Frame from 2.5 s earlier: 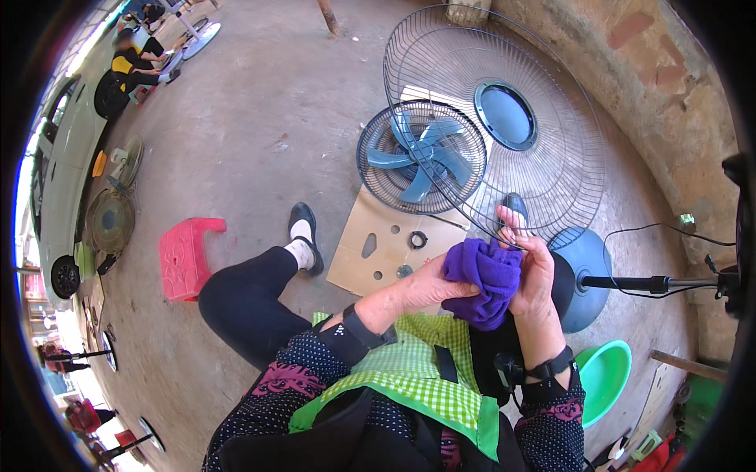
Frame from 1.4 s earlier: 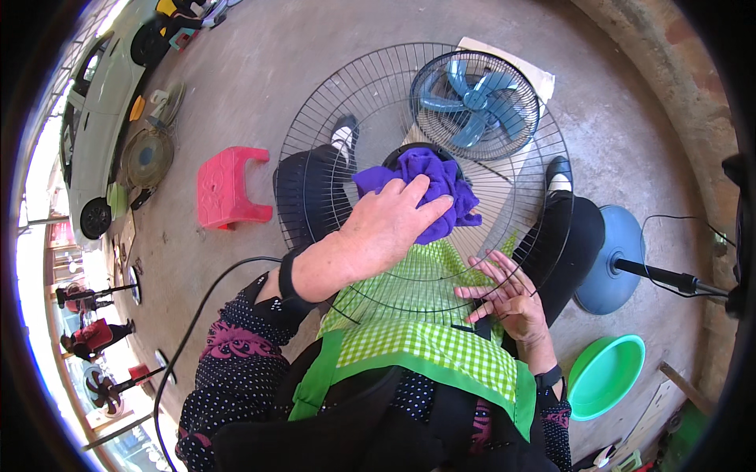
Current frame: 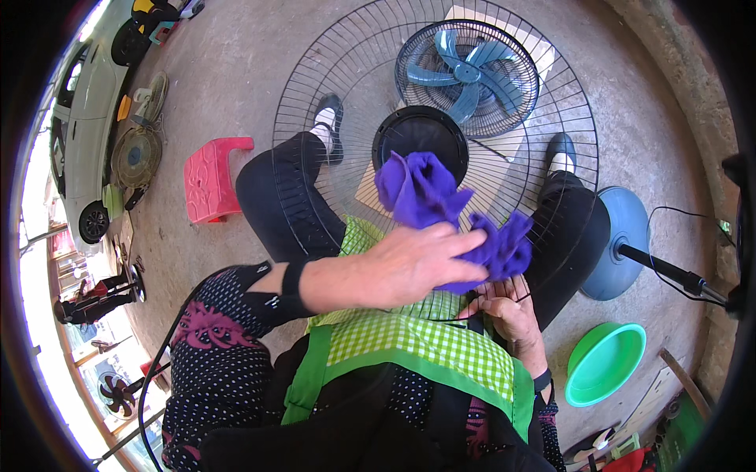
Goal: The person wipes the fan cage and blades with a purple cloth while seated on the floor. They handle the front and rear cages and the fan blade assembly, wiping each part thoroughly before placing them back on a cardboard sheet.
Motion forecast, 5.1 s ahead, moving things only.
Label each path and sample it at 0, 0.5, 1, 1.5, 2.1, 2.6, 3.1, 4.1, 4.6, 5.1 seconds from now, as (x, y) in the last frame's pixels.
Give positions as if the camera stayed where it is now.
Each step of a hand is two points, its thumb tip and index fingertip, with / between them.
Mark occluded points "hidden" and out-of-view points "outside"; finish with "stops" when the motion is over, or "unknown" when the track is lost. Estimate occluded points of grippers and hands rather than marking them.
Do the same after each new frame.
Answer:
black wire front fan cage with round logo hub: (421, 147) (410, 150) (407, 154) (419, 165) (429, 152) (427, 151) (413, 152) (392, 164) (406, 168) (430, 163)
purple cloth: (449, 222) (514, 217) (495, 110) (361, 112) (417, 208) (480, 111) (460, 244) (501, 168) (373, 89) (337, 156)
left hand: (440, 277)/(479, 274) (491, 285)/(511, 287) (489, 53)/(534, 64) (299, 130)/(307, 98) (379, 190)/(418, 133) (499, 82)/(528, 54) (469, 311)/(507, 283) (532, 105)/(564, 79) (321, 64)/(300, 53) (304, 181)/(283, 166)
right hand: (486, 308)/(487, 239) (481, 297)/(469, 254) (484, 314)/(484, 238) (485, 314)/(488, 242) (489, 310)/(496, 240) (484, 314)/(493, 239) (483, 306)/(483, 257) (480, 311)/(473, 240) (486, 312)/(482, 240) (492, 304)/(496, 237)

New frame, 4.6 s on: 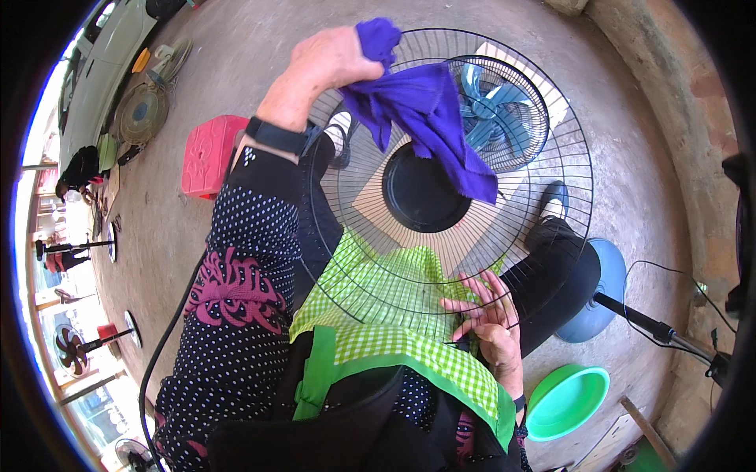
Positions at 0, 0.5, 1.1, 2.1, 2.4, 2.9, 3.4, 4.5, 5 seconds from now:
black wire front fan cage with round logo hub: (426, 188) (449, 188) (480, 175) (481, 173) (476, 168) (478, 171) (494, 168) (473, 186) (476, 187)
purple cloth: (413, 106) (362, 161) (410, 79) (429, 262) (524, 255) (527, 232) (425, 225) (406, 112) (416, 251)
left hand: (373, 69)/(353, 52) (323, 177)/(307, 158) (395, 68)/(439, 47) (429, 310)/(461, 288) (484, 252)/(539, 206) (519, 283)/(540, 276) (391, 259)/(407, 265) (370, 120)/(390, 105) (393, 286)/(401, 277)
right hand: (478, 333)/(482, 267) (486, 326)/(495, 266) (496, 329)/(513, 267) (499, 317)/(516, 261) (497, 311)/(506, 267) (496, 314)/(503, 264) (499, 310)/(520, 255) (495, 331)/(512, 270) (497, 329)/(516, 269)

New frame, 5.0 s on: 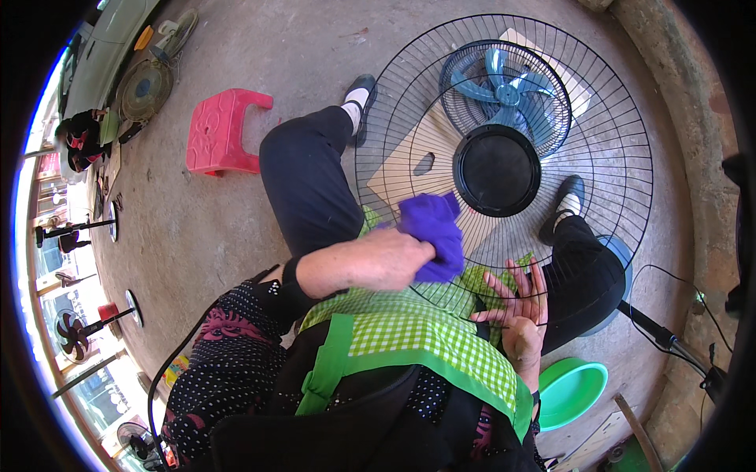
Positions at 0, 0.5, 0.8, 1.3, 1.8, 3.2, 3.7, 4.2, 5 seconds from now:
black wire front fan cage with round logo hub: (496, 171) (487, 165) (487, 161) (485, 162) (545, 143) (560, 116) (587, 174) (551, 192) (536, 193)
purple cloth: (431, 234) (530, 65) (547, 68) (563, 235) (481, 249) (400, 143) (396, 163) (547, 193) (542, 214)
left hand: (405, 270)/(414, 261) (496, 37)/(506, 22) (532, 50)/(534, 19) (535, 274)/(566, 264) (461, 254)/(498, 230) (345, 115)/(383, 97) (403, 136)/(405, 128) (529, 270)/(573, 245) (518, 277)/(556, 262)
right hand: (511, 320)/(531, 259) (506, 318)/(526, 254) (494, 319)/(518, 254) (496, 317)/(514, 261) (518, 296)/(556, 242) (629, 289)/(613, 213) (601, 340)/(635, 287) (563, 351)/(604, 297) (546, 355)/(590, 300)

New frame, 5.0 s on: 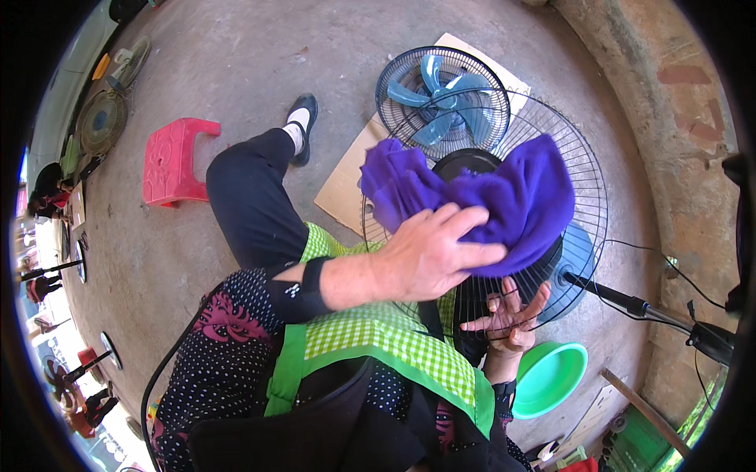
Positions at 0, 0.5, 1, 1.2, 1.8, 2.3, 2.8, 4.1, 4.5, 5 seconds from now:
black wire front fan cage with round logo hub: (475, 189) (436, 179) (419, 198) (419, 190) (410, 188) (431, 190) (431, 195) (389, 197) (396, 205) (439, 193)
purple cloth: (478, 206) (444, 241) (498, 91) (458, 63) (479, 126) (425, 260) (521, 180) (441, 182) (383, 97) (398, 139)
left hand: (464, 270)/(498, 250) (431, 300)/(456, 306) (497, 68)/(516, 45) (453, 18)/(464, 2) (496, 210)/(536, 197) (398, 297)/(427, 301) (539, 146)/(563, 124) (467, 203)/(493, 185) (383, 70)/(386, 49) (394, 150)/(390, 134)
right hand: (510, 342)/(546, 283) (488, 336)/(518, 269) (470, 330)/(481, 266) (463, 325)/(468, 261) (459, 335)/(450, 284) (476, 339)/(500, 275) (474, 310)/(483, 240) (432, 319)/(415, 290) (443, 324)/(432, 291) (490, 332)/(523, 281)

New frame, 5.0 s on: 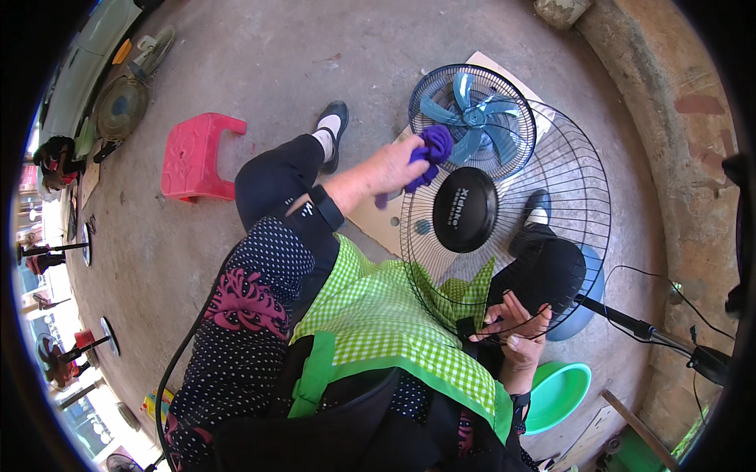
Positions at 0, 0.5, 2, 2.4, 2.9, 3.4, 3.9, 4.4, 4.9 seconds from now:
black wire front fan cage with round logo hub: (467, 210) (533, 191) (537, 113) (485, 117) (470, 122) (455, 186) (464, 209) (454, 201) (420, 165)
purple cloth: (428, 153) (444, 241) (461, 188) (398, 159) (405, 165) (465, 213) (460, 222) (449, 235) (500, 232)
left hand: (423, 165)/(419, 148) (444, 261)/(439, 237) (463, 202)/(476, 164) (379, 136)/(399, 100) (384, 156)/(386, 118) (450, 220)/(449, 197) (437, 210)/(437, 193) (399, 195)/(405, 178) (410, 215)/(404, 195)
right hand: (506, 348)/(541, 300) (555, 333)/(601, 296) (574, 253)/(590, 219) (557, 250)/(556, 215) (556, 275)/(521, 212) (453, 244)/(466, 207) (460, 240)/(470, 216) (466, 268)/(462, 251) (493, 269)/(509, 231)

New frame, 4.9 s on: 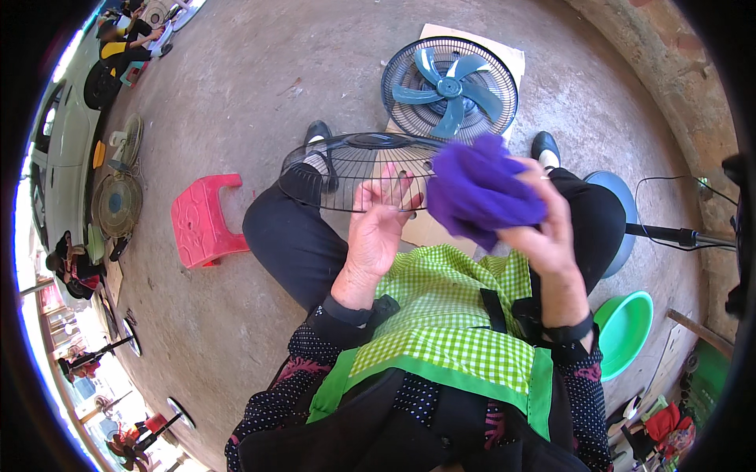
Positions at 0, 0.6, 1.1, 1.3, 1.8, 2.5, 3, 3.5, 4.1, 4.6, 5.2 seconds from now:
black wire front fan cage with round logo hub: (384, 156) (401, 103) (424, 131) (428, 138) (392, 110) (472, 179) (436, 237) (478, 187) (432, 218) (477, 190) (439, 210)
purple cloth: (482, 191) (407, 149) (520, 170) (491, 173) (408, 158) (518, 130) (458, 176) (519, 142) (462, 151) (519, 136) (471, 135)
left hand: (393, 207)/(380, 190) (400, 240)/(390, 202) (378, 241)/(370, 202) (387, 243)/(382, 192) (421, 263)/(418, 217) (439, 274)/(454, 239) (438, 263)/(447, 218) (441, 266)/(459, 206) (448, 194)/(446, 160) (455, 230)/(469, 175) (440, 206)/(435, 157)
right hand: (490, 233)/(491, 187) (435, 213)/(436, 187) (532, 146)/(524, 140) (495, 186)/(501, 161) (386, 229)/(375, 205) (513, 85)/(509, 83) (422, 238)/(423, 219) (508, 93)/(508, 98) (424, 199)/(424, 178) (509, 97)/(514, 92) (440, 186)/(437, 163)

